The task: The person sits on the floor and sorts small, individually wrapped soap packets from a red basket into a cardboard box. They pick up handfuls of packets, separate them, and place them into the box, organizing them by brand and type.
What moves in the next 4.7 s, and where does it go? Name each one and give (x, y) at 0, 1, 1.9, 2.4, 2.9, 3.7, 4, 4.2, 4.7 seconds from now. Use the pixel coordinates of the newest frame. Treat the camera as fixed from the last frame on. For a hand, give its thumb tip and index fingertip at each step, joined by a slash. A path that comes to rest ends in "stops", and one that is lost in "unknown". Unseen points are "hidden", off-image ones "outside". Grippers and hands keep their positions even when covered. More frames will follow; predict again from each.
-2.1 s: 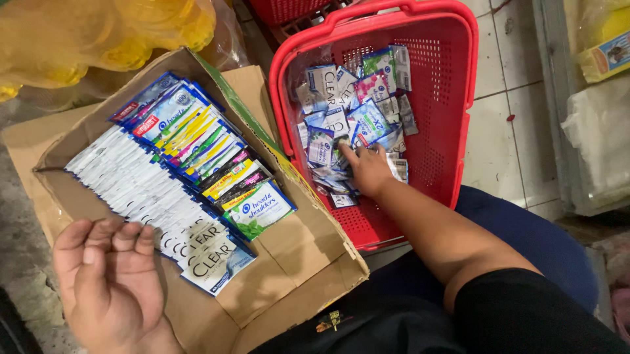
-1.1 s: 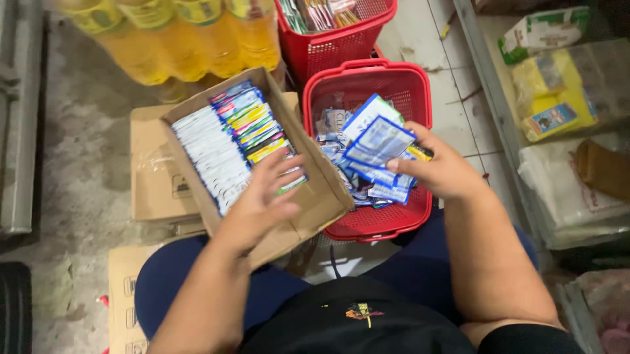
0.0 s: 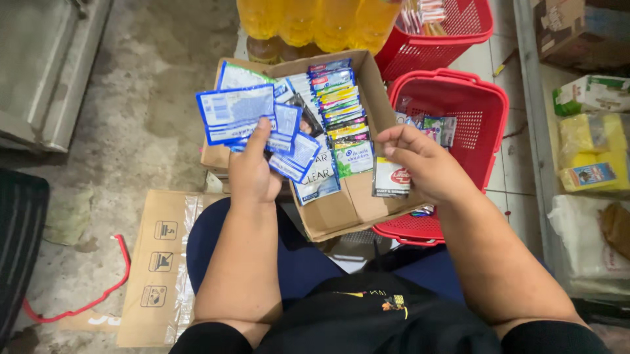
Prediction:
handful of mixed sachets: (256, 118) (296, 124) (300, 123) (302, 121) (300, 123) (345, 148) (342, 142) (290, 117) (300, 118)
white and black Lifebuoy sachet: (393, 177) (380, 215) (366, 196) (367, 181) (361, 162) stops
yellow Head & Shoulders sachet with blue back: (236, 113) (273, 114) (277, 116) (280, 114) (277, 115) (326, 131) (369, 109) (378, 128) (363, 162)
blue Head & Shoulders sachet: (276, 128) (315, 137) (321, 138) (323, 136) (322, 138) (353, 174) (341, 154) (291, 127) (301, 130)
black and pink Sunsilk sachet: (306, 118) (337, 133) (340, 134) (341, 134) (340, 134) (366, 182) (368, 178) (325, 130) (335, 134)
green and white Head & Shoulders sachet: (242, 79) (291, 88) (295, 87) (296, 86) (294, 89) (348, 110) (335, 111) (268, 96) (280, 98)
left hand: (270, 124)/(275, 111) (302, 129)/(302, 116) (305, 129)/(308, 118) (307, 129)/(310, 118) (305, 131)/(306, 117) (349, 160)/(354, 145) (345, 152)/(343, 130) (298, 127)/(289, 113) (305, 130)/(301, 113)
right hand: (389, 150)/(380, 140) (385, 200)/(376, 188) (367, 204)/(375, 174) (378, 175)/(371, 163) (365, 168)/(365, 143) (359, 153)/(364, 121) (388, 119)/(398, 113) (392, 138)/(401, 129) (381, 187)/(366, 177)

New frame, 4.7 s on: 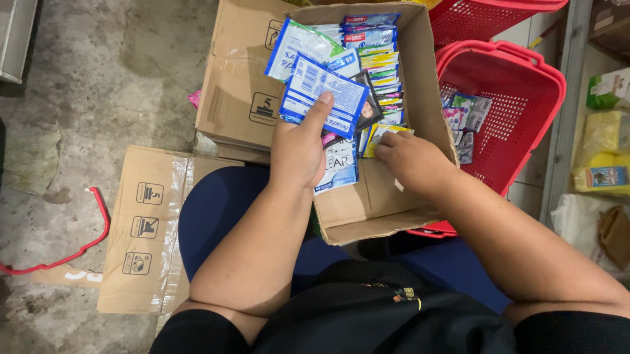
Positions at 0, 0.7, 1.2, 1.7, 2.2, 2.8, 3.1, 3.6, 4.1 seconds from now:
handful of mixed sachets: (322, 81) (355, 102) (369, 113) (326, 82) (321, 82) (326, 83) (324, 84) (329, 87) (337, 83)
yellow Head & Shoulders sachet with blue back: (386, 141) (387, 167) (387, 167) (387, 167) hidden hidden hidden hidden hidden
blue Head & Shoulders sachet: (324, 96) (353, 115) (396, 111) (426, 88) (386, 160) (376, 149) (376, 135) (384, 150) (384, 150)
black and pink Sunsilk sachet: (362, 105) (375, 130) (384, 149) (345, 105) (340, 103) (345, 107) (342, 107) (346, 110) (389, 109)
white and blue Clear sachet: hidden hidden hidden (326, 80) (320, 75) (328, 76) (324, 76) (333, 79) (349, 104)
green and white Head & Shoulders sachet: (301, 51) (350, 70) (360, 75) (302, 55) (298, 57) (303, 58) (300, 58) (310, 61) (333, 57)
left hand: (328, 96)/(323, 74) (360, 114)/(365, 100) (384, 138)/(379, 97) (342, 108)/(322, 74) (335, 104)/(314, 70) (340, 109)/(320, 74) (338, 109)/(316, 73) (344, 113)/(329, 77) (333, 99)/(337, 80)
right hand: (394, 168)/(379, 155) (386, 150)/(371, 131) (429, 108)/(428, 101) (451, 100)/(450, 88) (393, 168)/(404, 136) (379, 163)/(395, 134) (382, 145)/(398, 113) (392, 135)/(403, 111) (414, 117)/(418, 112)

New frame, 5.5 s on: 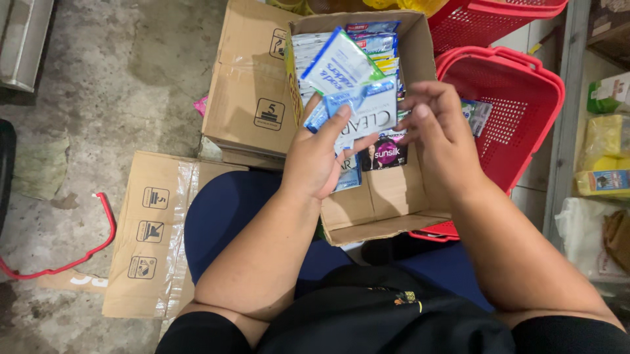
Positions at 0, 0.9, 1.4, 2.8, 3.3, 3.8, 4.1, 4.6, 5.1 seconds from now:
handful of mixed sachets: (349, 90) (285, 80) (293, 79) (334, 105) (343, 108) (343, 112) (349, 117) (354, 121) (364, 120)
white and blue Clear sachet: (362, 111) (364, 181) (330, 183) (342, 170) stops
green and white Head & Shoulders sachet: (341, 65) (282, 61) (287, 63) (397, 137) (385, 160) (379, 155) (378, 158) (373, 163) (383, 160)
white and blue Clear sachet: hidden hidden hidden (343, 108) (352, 110) (353, 114) (357, 120) (361, 124) (368, 128)
left hand: (345, 108)/(346, 84) (273, 87)/(278, 65) (280, 90)/(288, 69) (323, 96)/(329, 73) (331, 98)/(339, 75) (332, 101)/(340, 79) (334, 110)/(343, 81) (340, 118)/(347, 90) (356, 117)/(357, 94)
right hand: (417, 111)/(415, 90) (359, 169)/(356, 152) (340, 185)/(322, 171) (410, 137)/(413, 120) (382, 167)/(401, 141) (373, 157)/(402, 149) (371, 158)/(401, 150) (367, 161)/(391, 149) (414, 118)/(413, 113)

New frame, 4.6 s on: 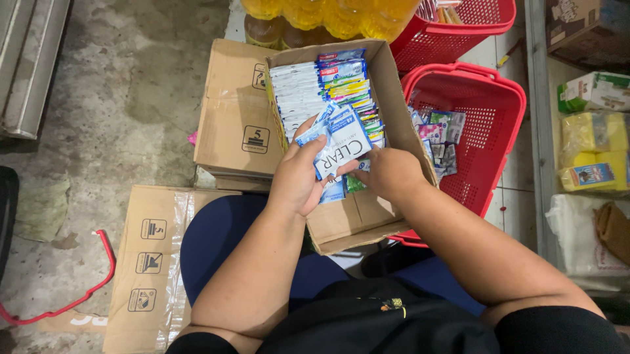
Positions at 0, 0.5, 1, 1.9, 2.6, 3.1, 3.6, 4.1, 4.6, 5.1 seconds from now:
handful of mixed sachets: (335, 141) (344, 138) (348, 139) (284, 118) (301, 117) hidden hidden hidden hidden hidden
white and blue Clear sachet: (341, 143) (347, 145) (361, 145) (318, 192) (321, 176) (321, 176) hidden hidden hidden hidden
white and blue Clear sachet: hidden hidden (328, 137) (268, 120) (291, 123) (326, 143) (302, 176) (303, 171) stops
white and blue Clear sachet: hidden hidden hidden (262, 103) (281, 107) (272, 116) (285, 117) (305, 120) (333, 194) (328, 204)
left hand: (321, 139)/(326, 113) (335, 137)/(335, 116) (338, 137)/(343, 115) (271, 120)/(271, 104) (283, 124)/(282, 101) (259, 119)/(257, 103) (267, 121)/(267, 102) (280, 124)/(288, 104) (261, 125)/(259, 104) (271, 124)/(270, 103)
right hand: (354, 176)/(376, 163) (389, 133)/(388, 129) (385, 139)/(392, 124) (330, 196)/(316, 185) (339, 160)/(328, 152) (352, 141)/(350, 133) (320, 175)/(315, 162) (333, 136)/(328, 138) (335, 191)/(326, 178) (336, 211)/(326, 184)

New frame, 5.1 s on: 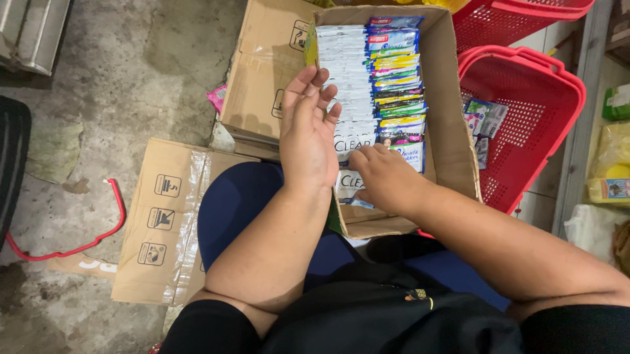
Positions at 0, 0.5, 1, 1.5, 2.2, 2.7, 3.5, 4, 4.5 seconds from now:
white and blue Clear sachet: (354, 187) (348, 144) (346, 143) (344, 152) (351, 162) stops
pink and white sachet: (470, 123) (470, 123) (470, 123) (470, 123) (470, 123) (470, 123) (418, 130) (394, 143) hidden
left hand: (311, 93)/(312, 69) (315, 95)/(315, 71) (316, 95)/(317, 74) (318, 98)/(320, 75) (376, 125)/(377, 96) (371, 118)/(363, 99) (369, 128)/(362, 111) (368, 128)/(361, 109) (364, 119)/(367, 99)
right hand: (362, 196)/(355, 166) (356, 160)/(357, 137) (349, 162)/(352, 134) (349, 171)/(351, 148) (506, 127)/(513, 126) (418, 157)/(453, 138) (386, 170)/(410, 145) (392, 178)/(389, 159) (453, 157)/(462, 139)

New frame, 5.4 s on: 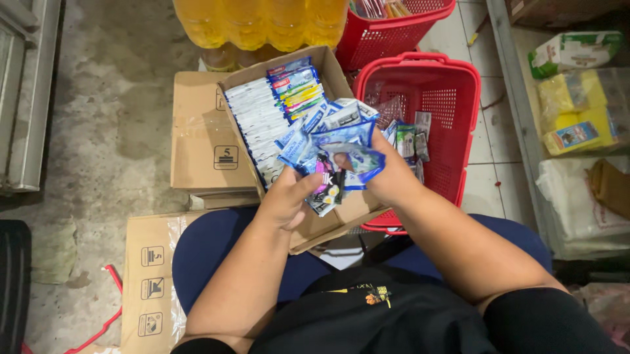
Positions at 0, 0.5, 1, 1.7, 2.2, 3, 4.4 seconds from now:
large handful of mixed sachets: (330, 152) (319, 150) (329, 155) (311, 153) (310, 152) (242, 128) (258, 129)
white and blue Clear sachet: hidden (338, 113) (342, 118) (379, 127) (359, 126) (347, 137) (290, 193)
left hand: (318, 176)/(323, 137) (327, 169)/(326, 152) (331, 172)/(334, 148) (313, 160)/(313, 141) (312, 162)/(312, 141) (246, 144)/(235, 121) (263, 142)/(257, 122)
right hand: (338, 157)/(339, 123) (333, 179)/(339, 133) (343, 183)/(347, 141) (379, 174)/(385, 159) (386, 161)/(388, 151) (366, 149)/(358, 131) (319, 134)/(317, 125)

